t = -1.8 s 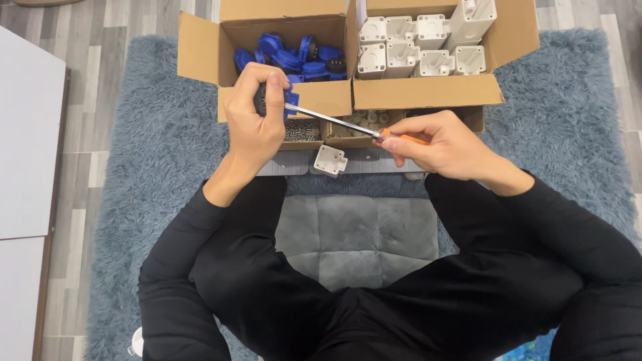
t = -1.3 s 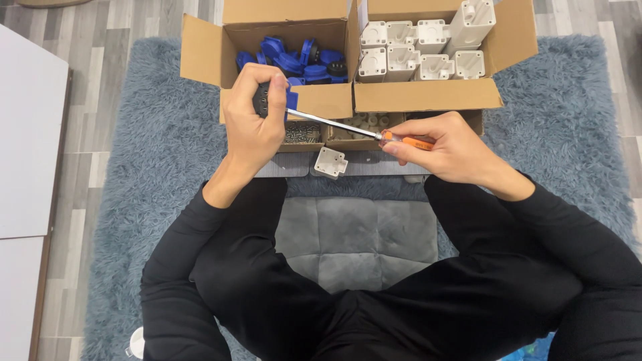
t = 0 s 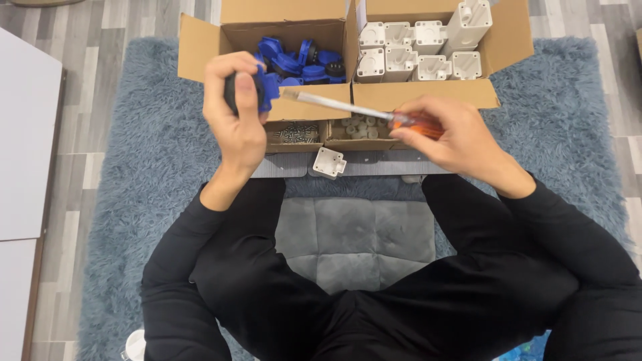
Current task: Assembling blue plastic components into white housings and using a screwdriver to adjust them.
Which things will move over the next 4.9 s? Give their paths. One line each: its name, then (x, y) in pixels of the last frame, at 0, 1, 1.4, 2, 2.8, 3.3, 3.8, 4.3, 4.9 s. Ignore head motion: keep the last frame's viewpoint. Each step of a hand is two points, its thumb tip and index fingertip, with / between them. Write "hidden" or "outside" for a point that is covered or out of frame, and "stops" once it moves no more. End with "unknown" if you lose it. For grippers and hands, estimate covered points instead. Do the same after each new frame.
orange-handled screwdriver: (366, 111) (364, 172) (382, 156) (456, 71) (381, 137) (408, 87) (407, 76) (407, 98) (417, 91)
blue socket with flip lid: (252, 92) (366, 127) (366, 131) (365, 136) (370, 111) stops
left hand: (241, 71)/(256, 69) (352, 101)/(369, 107) (350, 95)/(371, 109) (348, 96)/(382, 125) (363, 110)/(376, 89) (386, 137)/(373, 81) (382, 137)/(369, 78) (356, 100)/(371, 89) (365, 120)/(367, 81)
right hand: (390, 131)/(393, 115) (362, 146)/(368, 99) (368, 148)/(372, 105) (408, 114)/(395, 112) (367, 138)/(379, 91) (385, 114)/(384, 83) (385, 110)/(380, 89) (384, 113)/(382, 88) (387, 114)/(388, 95)

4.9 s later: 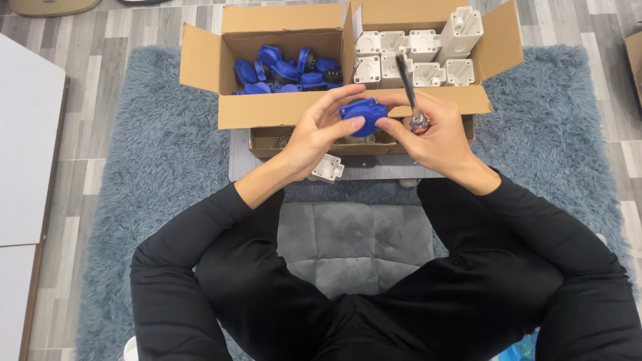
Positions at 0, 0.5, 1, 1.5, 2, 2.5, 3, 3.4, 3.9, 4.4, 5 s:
orange-handled screwdriver: (410, 95) (406, 101) (403, 100) (376, 120) (396, 105) (396, 132) (361, 261) (356, 257) stops
blue socket with flip lid: (363, 116) (361, 115) (362, 113) (364, 125) (306, 73) hidden hidden hidden hidden hidden hidden
white plastic housing: (327, 168) (327, 168) (327, 168) (327, 168) (327, 168) (327, 168) (337, 174) (344, 178) (350, 182) (348, 145) (354, 115)
left hand: (361, 123)/(363, 86) (366, 132)/(365, 89) (368, 138)/(366, 88) (356, 120)/(373, 114) (305, 81)/(308, 71) (348, 140)/(348, 139) (316, 168)/(339, 163) (332, 169)/(338, 166) (334, 204)/(358, 176) (364, 158)/(356, 130) (367, 155)/(359, 97)
right hand: (382, 118)/(383, 99) (380, 117)/(379, 95) (383, 115)/(381, 101) (380, 125)/(373, 110) (389, 111)/(386, 97) (387, 151)/(386, 146) (378, 254)/(375, 256) (374, 177)/(375, 165) (373, 178)/(370, 169) (367, 170)/(370, 165) (389, 122)/(393, 117)

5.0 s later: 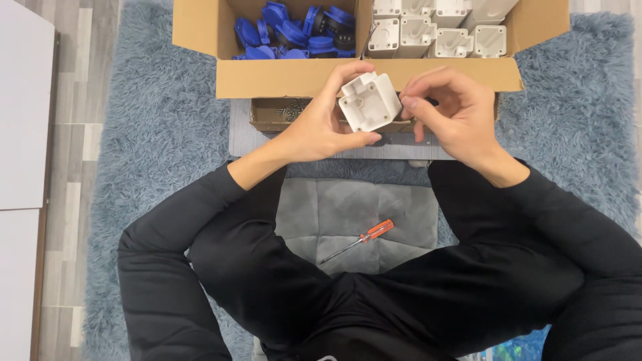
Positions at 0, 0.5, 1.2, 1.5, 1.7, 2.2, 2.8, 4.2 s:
white plastic housing: (368, 102) (367, 110) (373, 117) (368, 123) (370, 129) (370, 125) (371, 125) (373, 134)
left hand: (377, 138)/(374, 71) (386, 158)/(373, 85) (386, 144)/(382, 95) (381, 150)/(366, 104) (378, 150)/(368, 103) (375, 148)/(372, 97) (376, 147)/(373, 96) (389, 156)/(377, 99)
right hand: (406, 101)/(410, 95) (389, 121)/(391, 115) (395, 106)/(394, 107) (385, 113)/(382, 114) (370, 113)/(364, 117) (368, 111)/(361, 118) (369, 111)/(361, 116) (371, 116)/(363, 120)

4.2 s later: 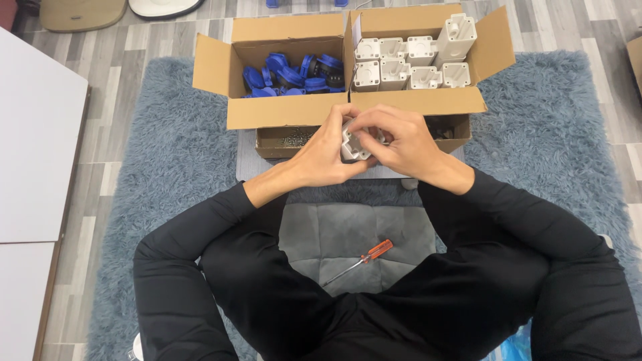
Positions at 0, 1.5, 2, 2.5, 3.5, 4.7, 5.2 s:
white plastic housing: (360, 141) (359, 128) (361, 133) (361, 134) (353, 117) stops
left hand: (377, 163)/(362, 116) (383, 153)/(365, 102) (384, 150)/(365, 105) (382, 149)/(364, 106) (369, 141)/(351, 97) (351, 142)/(352, 96) (352, 146)/(355, 100)
right hand: (359, 129)/(352, 132) (367, 115)/(362, 115) (361, 116)/(355, 117) (364, 116)/(354, 117) (385, 99)/(382, 96) (376, 112)/(373, 111) (381, 104)/(377, 105)

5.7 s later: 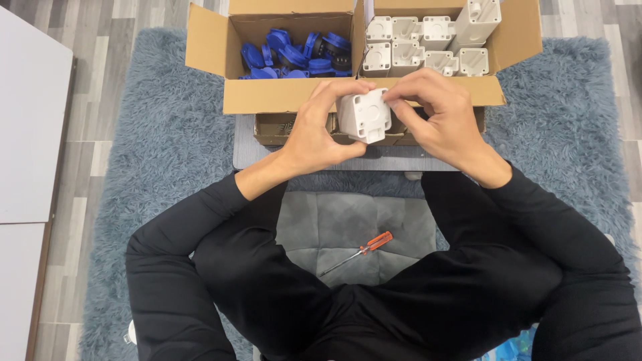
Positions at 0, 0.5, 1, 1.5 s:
white plastic housing: (364, 115) (364, 116) (349, 86) (481, 49)
left hand: (359, 141)/(367, 92) (364, 141)/(369, 89) (363, 107)/(352, 54) (482, 62)/(512, 30)
right hand: (393, 97)/(388, 98) (395, 98)/(388, 99) (365, 168)/(360, 165) (371, 164)/(362, 165)

